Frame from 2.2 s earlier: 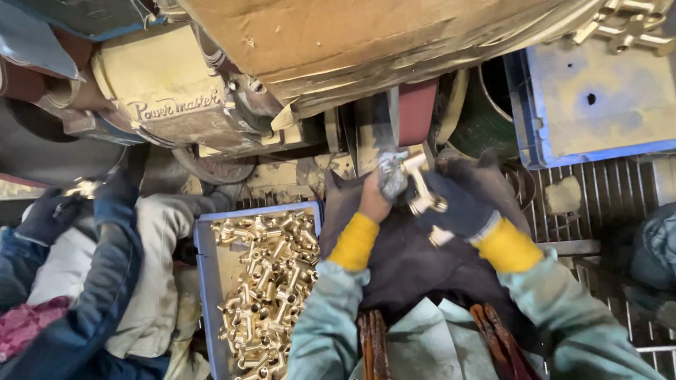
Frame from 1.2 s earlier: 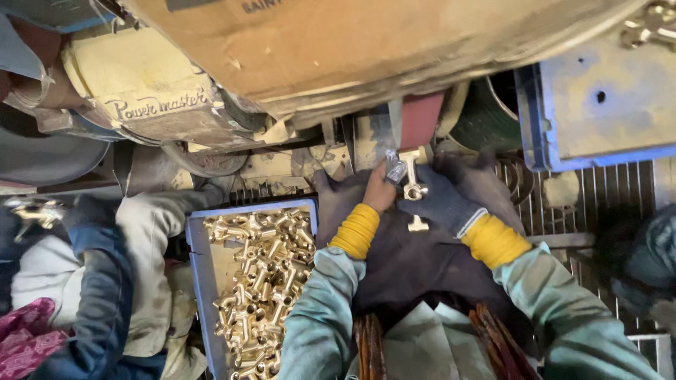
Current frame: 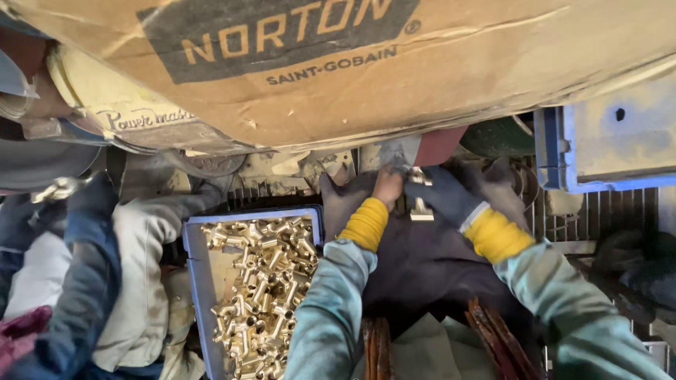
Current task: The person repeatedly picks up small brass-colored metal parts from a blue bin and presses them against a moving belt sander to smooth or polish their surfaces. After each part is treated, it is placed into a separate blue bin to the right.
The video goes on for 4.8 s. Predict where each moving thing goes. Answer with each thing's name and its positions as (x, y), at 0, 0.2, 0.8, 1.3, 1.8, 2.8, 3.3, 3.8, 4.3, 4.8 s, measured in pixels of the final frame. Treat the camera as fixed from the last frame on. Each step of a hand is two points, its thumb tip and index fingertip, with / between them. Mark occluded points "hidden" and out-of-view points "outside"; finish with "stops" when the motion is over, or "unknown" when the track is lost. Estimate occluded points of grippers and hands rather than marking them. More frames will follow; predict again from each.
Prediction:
brass faucet body with T-shaped ends: (419, 182) (421, 186) (454, 261) (484, 262) (475, 170) (459, 146) (461, 161) (500, 221) (473, 189) (465, 129)
left hand: (404, 170)/(411, 163) (405, 170)/(410, 157) (418, 242)/(427, 206) (429, 253)/(432, 214) (428, 197)/(426, 176) (419, 169)/(423, 166) (416, 171)/(418, 164) (431, 242)/(430, 234) (424, 212)/(424, 179) (429, 174)/(435, 171)
right hand: (409, 189)/(403, 176) (409, 196)/(407, 180) (452, 256)/(455, 214) (470, 248)/(467, 207) (463, 182)/(463, 170) (449, 152)/(450, 145) (447, 171)/(439, 163) (510, 212)/(501, 202) (458, 208)/(465, 181) (459, 128)/(446, 126)

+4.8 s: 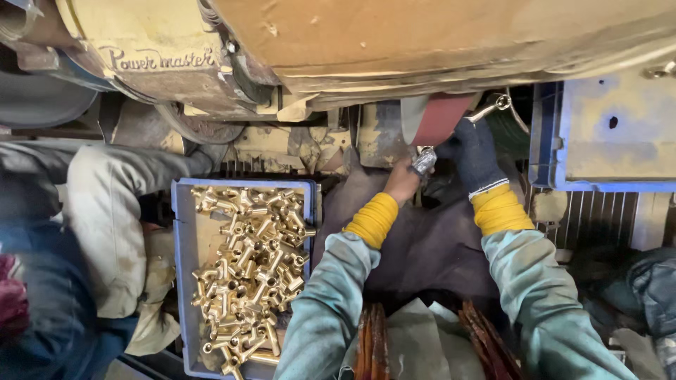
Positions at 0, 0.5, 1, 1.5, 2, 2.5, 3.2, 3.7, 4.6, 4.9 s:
brass faucet body with T-shaped ends: (465, 122) (459, 137) (456, 146) (486, 203) (437, 255) (436, 182) (454, 125) (451, 143) (483, 220) (471, 210)
left hand: (424, 164)/(431, 163) (425, 153)/(428, 155) (418, 150)/(421, 147) (419, 237)/(430, 207) (396, 229)/(407, 197) (388, 195)/(391, 170) (420, 161)/(424, 158) (409, 158)/(413, 161) (414, 223)/(412, 214) (417, 224)/(413, 186)
right hand: (460, 119)/(447, 116) (459, 140)/(454, 134) (454, 142)/(440, 139) (496, 199)/(478, 173) (460, 243)/(475, 191) (446, 197)/(457, 165) (447, 123)/(442, 114) (427, 156)/(437, 147) (496, 222)/(486, 209) (494, 186)/(476, 171)

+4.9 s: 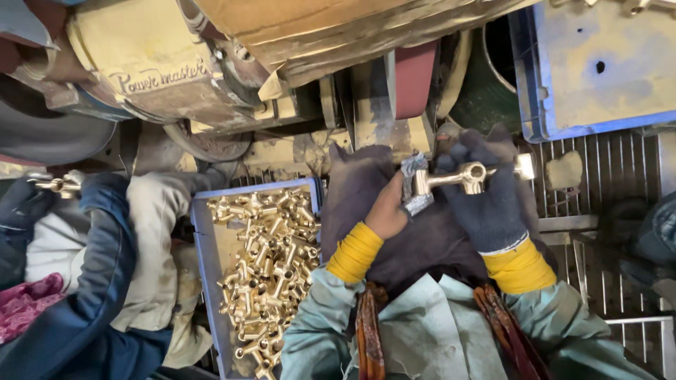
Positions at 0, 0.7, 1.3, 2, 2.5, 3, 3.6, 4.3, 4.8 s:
brass faucet body with T-shaped ends: (472, 177) (453, 101) (447, 113) (468, 184) (472, 197) (420, 198) (286, 268) hidden hidden
brass faucet body with T-shaped ends: hidden hidden hidden hidden hidden hidden hidden (580, 29) (494, 201)
left hand: (423, 202)/(413, 166) (421, 145)/(422, 144) (416, 142)/(418, 142) (412, 199)/(410, 167) (422, 223)/(415, 180) (378, 199)/(392, 195) (256, 279)/(266, 271) (282, 244)/(296, 237) (412, 208)/(406, 180)
right hand: (488, 148)/(469, 137) (442, 95)/(430, 96) (428, 130)/(437, 109) (447, 188)/(456, 144) (455, 226)/(456, 170) (429, 210)/(429, 171) (553, 48)/(553, 49) (559, 20)/outside (476, 217)/(481, 182)

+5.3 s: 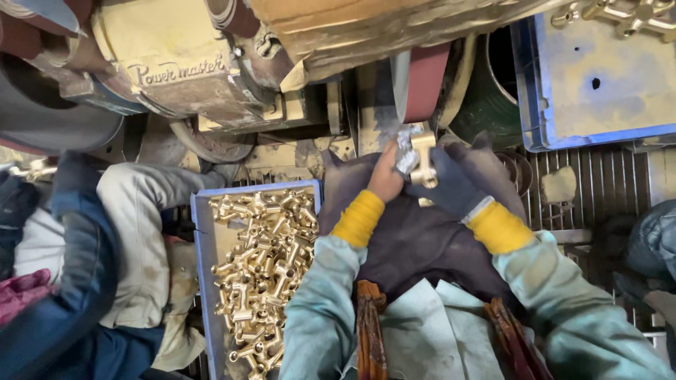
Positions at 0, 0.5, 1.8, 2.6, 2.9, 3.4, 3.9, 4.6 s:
brass faucet body with T-shaped ends: (425, 172) (422, 170) (413, 159) (438, 210) (426, 177) (415, 161) (419, 177) (418, 167)
left hand: (413, 159)/(413, 140) (406, 156)/(408, 144) (395, 150)/(400, 141) (428, 194)/(428, 172) (412, 166)/(411, 149) (401, 148)/(406, 142) (409, 155)/(409, 145) (403, 152)/(407, 140)
right hand: (409, 188)/(417, 158) (406, 174)/(405, 167) (403, 166)/(398, 164) (433, 225)/(435, 188) (414, 196)/(420, 161) (403, 167)/(399, 159) (409, 190)/(413, 160) (408, 174)/(407, 159)

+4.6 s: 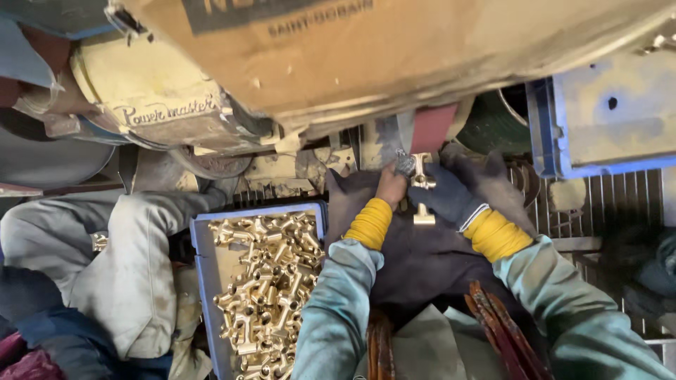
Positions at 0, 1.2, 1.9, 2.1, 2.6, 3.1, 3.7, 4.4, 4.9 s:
brass faucet body with T-shaped ends: (423, 184) (448, 240) (427, 193) (424, 172) (426, 199) (419, 171) (466, 248) (424, 191) (418, 169)
left hand: (406, 166)/(411, 153) (436, 245)/(438, 212) (413, 173)/(418, 158) (406, 163)/(410, 150) (416, 178)/(414, 165) (401, 161)/(406, 153) (430, 226)/(428, 196) (413, 166)/(412, 152) (403, 160)/(407, 149)
right hand: (412, 193)/(411, 176) (433, 248)/(435, 210) (411, 207)/(410, 180) (409, 176)/(402, 173) (409, 211)/(409, 184) (406, 176)/(401, 174) (454, 250)/(445, 212) (410, 207)/(418, 172) (407, 172)/(402, 162)

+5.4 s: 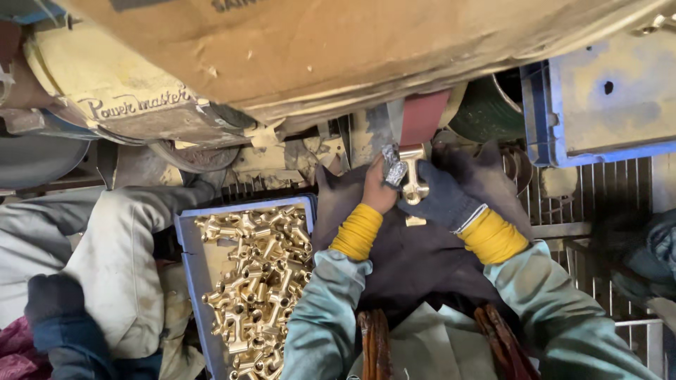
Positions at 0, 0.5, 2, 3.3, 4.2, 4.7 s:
brass faucet body with T-shaped ends: (414, 189) (411, 162) (452, 116) (456, 159) (469, 183) (454, 114)
left hand: (401, 169)/(397, 152) (393, 152)/(397, 141) (415, 163)/(417, 148) (404, 176)/(406, 152) (423, 209)/(413, 173) (426, 162)/(423, 151)
right hand: (401, 204)/(404, 173) (397, 173)/(395, 155) (450, 118)/(443, 108) (431, 182)/(441, 164) (473, 193)/(457, 175) (447, 114)/(436, 109)

